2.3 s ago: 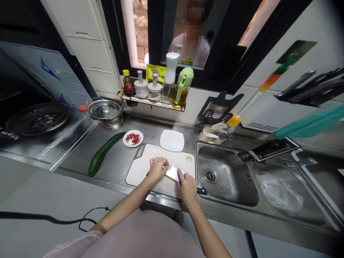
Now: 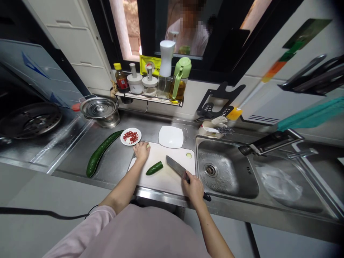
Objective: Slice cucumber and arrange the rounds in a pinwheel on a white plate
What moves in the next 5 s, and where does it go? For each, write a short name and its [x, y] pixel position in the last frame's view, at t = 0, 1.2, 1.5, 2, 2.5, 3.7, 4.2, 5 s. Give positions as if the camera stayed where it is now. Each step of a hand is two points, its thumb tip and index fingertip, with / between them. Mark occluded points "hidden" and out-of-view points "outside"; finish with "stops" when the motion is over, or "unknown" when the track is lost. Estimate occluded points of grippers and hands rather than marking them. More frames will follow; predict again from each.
kitchen knife with black handle: [181, 171] [165, 166] [164, 166] [166, 170] [165, 169] [164, 168] [162, 166] [166, 170]
left hand: [149, 146]/[148, 143] [158, 167]/[161, 164] [158, 168]/[162, 164] [159, 167]/[162, 165] [158, 167]/[162, 164] [158, 167]/[162, 164] [159, 167]/[162, 164] [155, 164]/[156, 161]
right hand: [186, 179]/[186, 172] [170, 175]/[170, 175] [169, 176]/[169, 175] [172, 180]/[170, 180] [171, 179]/[170, 179] [169, 177]/[167, 177] [167, 174]/[165, 174] [171, 179]/[171, 178]

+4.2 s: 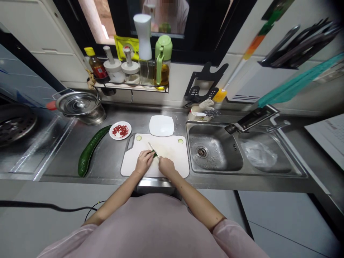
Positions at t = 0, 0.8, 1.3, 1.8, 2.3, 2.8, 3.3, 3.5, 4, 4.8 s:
kitchen knife with black handle: [156, 154] [160, 157] [172, 157] [174, 157] [173, 155] [173, 155] [173, 155] [172, 155] [168, 154] [160, 157]
thin cucumber round: hidden [159, 151] [159, 150] [161, 150] [145, 141] [143, 138] stops
left hand: [153, 155]/[155, 153] [148, 153]/[149, 150] [157, 149]/[154, 148] [158, 149]/[159, 147] [143, 140]/[143, 140] [140, 137]/[141, 137] [140, 137]/[140, 137] [139, 137]/[140, 137] [145, 146]/[146, 145] [153, 157]/[156, 154]
right hand: [161, 161]/[160, 161] [166, 164]/[166, 164] [176, 165]/[175, 164] [178, 165]/[177, 165] [177, 163]/[176, 163] [176, 162]/[176, 163] [176, 162]/[176, 163] [176, 162]/[176, 163] [172, 162]/[172, 162] [164, 164]/[164, 164]

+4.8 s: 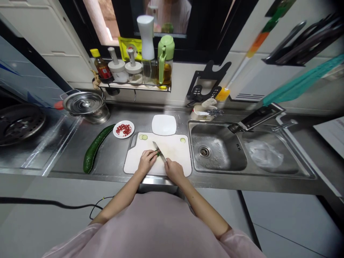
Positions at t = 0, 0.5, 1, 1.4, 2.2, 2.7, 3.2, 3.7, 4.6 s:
left hand: [156, 155]/[158, 152] [156, 155]/[158, 152] [156, 155]/[158, 152] [156, 155]/[158, 152] [156, 155]/[158, 152] [156, 155]/[158, 152] [156, 155]/[158, 152] [156, 155]/[158, 152] [158, 148]/[157, 143]
right hand: [166, 163]/[167, 163] [166, 163]/[166, 163] [167, 164]/[166, 164] [168, 165]/[167, 165] [166, 162]/[165, 162] [166, 162]/[164, 162] [165, 162]/[164, 162] [165, 161]/[165, 161] [170, 162]/[171, 153]

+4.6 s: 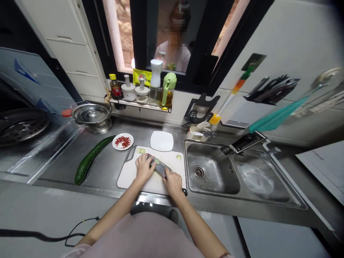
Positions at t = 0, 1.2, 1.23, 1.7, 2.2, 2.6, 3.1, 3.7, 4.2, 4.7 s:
kitchen knife with black handle: [163, 171] [171, 171] [171, 171] [171, 170] [171, 169] [171, 165] [161, 168] [158, 169] [157, 171] [155, 171]
thin cucumber round: [156, 162] [146, 153] stops
left hand: [154, 162]/[154, 157] [144, 152]/[144, 150] [144, 152]/[144, 149] [143, 151]/[143, 148] [142, 148]/[141, 149] [132, 153]/[133, 150] [150, 169]/[152, 167] stops
right hand: [165, 178]/[166, 169] [175, 181]/[177, 173] [175, 180]/[177, 173] [174, 179]/[176, 172] [175, 178]/[176, 172] [175, 174]/[174, 173] [164, 174]/[164, 175] [162, 177]/[161, 177] [161, 178]/[161, 179] [160, 179]/[159, 179]

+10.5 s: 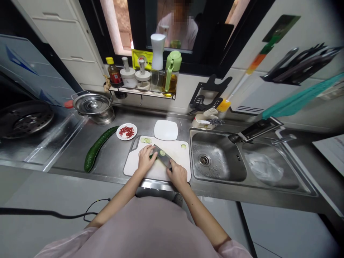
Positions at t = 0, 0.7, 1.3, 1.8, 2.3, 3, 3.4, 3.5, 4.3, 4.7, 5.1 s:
kitchen knife with black handle: [166, 159] [167, 163] [172, 161] [176, 159] [175, 158] [187, 159] [198, 161] [198, 161] [187, 157] [172, 156] [164, 159]
thin cucumber round: [162, 153] [163, 155] [156, 143] [153, 142] stops
left hand: [156, 153]/[156, 147] [161, 153]/[161, 152] [156, 143]/[154, 140] [150, 141]/[151, 137] [149, 141]/[151, 139] [167, 143]/[168, 142] [185, 146]/[187, 146] [185, 146]/[187, 147] [165, 156]/[167, 156] [151, 157]/[152, 156] [153, 157]/[154, 155]
right hand: [169, 168]/[170, 161] [172, 172]/[172, 161] [176, 170]/[177, 161] [179, 169]/[181, 161] [178, 167]/[180, 160] [189, 168]/[192, 164] [198, 172]/[202, 169] [199, 173]/[204, 170] [188, 165]/[188, 166] [175, 164]/[175, 165] [168, 166]/[168, 166]

